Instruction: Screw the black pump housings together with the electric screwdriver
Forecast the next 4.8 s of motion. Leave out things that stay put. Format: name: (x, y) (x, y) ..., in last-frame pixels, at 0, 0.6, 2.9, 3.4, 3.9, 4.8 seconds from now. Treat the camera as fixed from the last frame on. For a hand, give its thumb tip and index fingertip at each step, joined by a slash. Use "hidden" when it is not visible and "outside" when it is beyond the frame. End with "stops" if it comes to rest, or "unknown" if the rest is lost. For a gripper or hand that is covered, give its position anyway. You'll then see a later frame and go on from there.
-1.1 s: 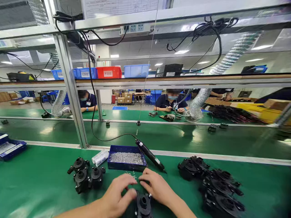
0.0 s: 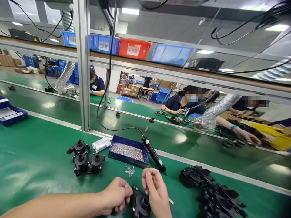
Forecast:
black pump housing: (141, 204) (141, 204) (130, 163) (130, 165) (129, 179) (132, 189)
left hand: (135, 191)/(129, 200) (138, 185)/(130, 197) (127, 170)/(126, 156) (128, 174)/(126, 154) (129, 176)/(128, 173) (134, 189)/(125, 184)

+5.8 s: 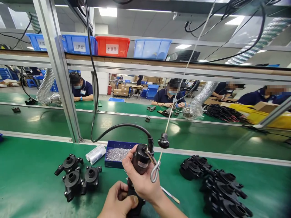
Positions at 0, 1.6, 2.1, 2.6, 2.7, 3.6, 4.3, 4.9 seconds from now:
black pump housing: (135, 203) hidden hidden hidden (134, 210) (137, 216) (138, 217) outside
black electric screwdriver: (139, 170) (142, 178) (146, 180) (144, 172) (154, 161) (149, 153) stops
right hand: (124, 157)/(129, 156) (125, 185)/(131, 171) (131, 193)/(137, 182) (129, 170)/(135, 169) (138, 151)/(143, 150) (137, 183)/(133, 185) (137, 186)/(136, 190) (136, 187)/(135, 191)

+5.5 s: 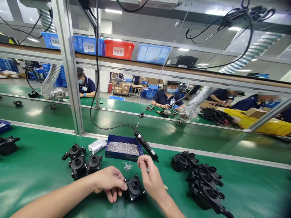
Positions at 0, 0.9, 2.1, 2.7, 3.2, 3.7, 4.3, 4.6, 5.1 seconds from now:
black pump housing: (135, 188) (134, 184) (132, 188) (131, 188) (129, 183) (129, 178) (129, 157) (131, 158) (128, 155)
left hand: (130, 190)/(123, 185) (119, 187)/(120, 187) (130, 180)/(125, 182) (132, 175)/(125, 182) (133, 175)/(126, 180) (132, 167)/(128, 169) (121, 156)/(125, 153) (121, 157)/(127, 154) (119, 153)/(126, 151)
right hand: (140, 162)/(137, 166) (137, 167)/(134, 173) (135, 173)/(132, 178) (135, 172)/(132, 177) (134, 168)/(131, 172) (143, 164)/(139, 168) (142, 156)/(139, 166) (144, 158)/(138, 165) (140, 163)/(133, 154)

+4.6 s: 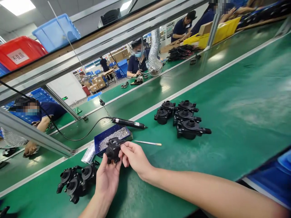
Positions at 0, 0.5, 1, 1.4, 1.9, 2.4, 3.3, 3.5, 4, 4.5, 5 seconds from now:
black pump housing: (114, 150) (110, 149) (111, 150) (111, 151) (111, 151) (110, 151) (109, 149) (106, 148) (110, 148) (107, 152) (104, 153)
left hand: (107, 154)/(111, 148) (103, 153)/(109, 146) (103, 154)/(110, 147) (103, 155)/(109, 146) (104, 156)/(109, 146) (103, 154)/(108, 145) (100, 155)/(106, 148) (99, 155)/(104, 148) (103, 156)/(105, 151) (103, 161)/(100, 151) (102, 162)/(97, 149)
right hand: (119, 144)/(121, 151) (116, 151)/(114, 145) (116, 150)/(112, 148) (116, 153)/(112, 148) (116, 151)/(113, 150) (115, 151)/(113, 149) (117, 157)/(112, 144) (116, 163)/(112, 144) (116, 150)/(113, 150) (118, 149)/(121, 157) (114, 153)/(123, 161)

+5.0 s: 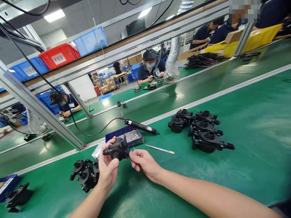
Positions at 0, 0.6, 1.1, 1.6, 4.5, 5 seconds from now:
black pump housing: (118, 150) (133, 171) (139, 179) (138, 180) (130, 172) (136, 176)
black electric screwdriver: (141, 127) (136, 125) (124, 139) (122, 143) (122, 153) (124, 141)
left hand: (118, 157)/(112, 145) (133, 162)/(131, 163) (138, 172)/(135, 168) (138, 173)/(135, 167) (130, 162)/(131, 161) (134, 170)/(134, 165)
right hand: (128, 151)/(135, 161) (134, 131)/(139, 128) (111, 137)/(116, 130) (109, 147)/(114, 138) (107, 155)/(111, 150) (110, 140)/(116, 136)

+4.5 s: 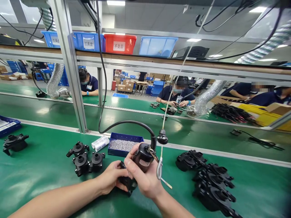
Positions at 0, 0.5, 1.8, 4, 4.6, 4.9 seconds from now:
black pump housing: (128, 180) (132, 187) (143, 208) (179, 178) (187, 174) (187, 174)
black electric screwdriver: (140, 163) (145, 153) (151, 137) (154, 151) stops
black pump housing: (96, 162) (96, 162) (96, 162) (96, 162) (125, 187) (135, 194)
left hand: (133, 171)/(131, 170) (135, 181)/(131, 175) outside/(150, 199) unknown
right hand: (127, 158)/(130, 154) (135, 145)/(139, 144) (143, 131)/(146, 132) (173, 165)/(182, 174) (144, 167)/(140, 168) (139, 168)/(135, 167)

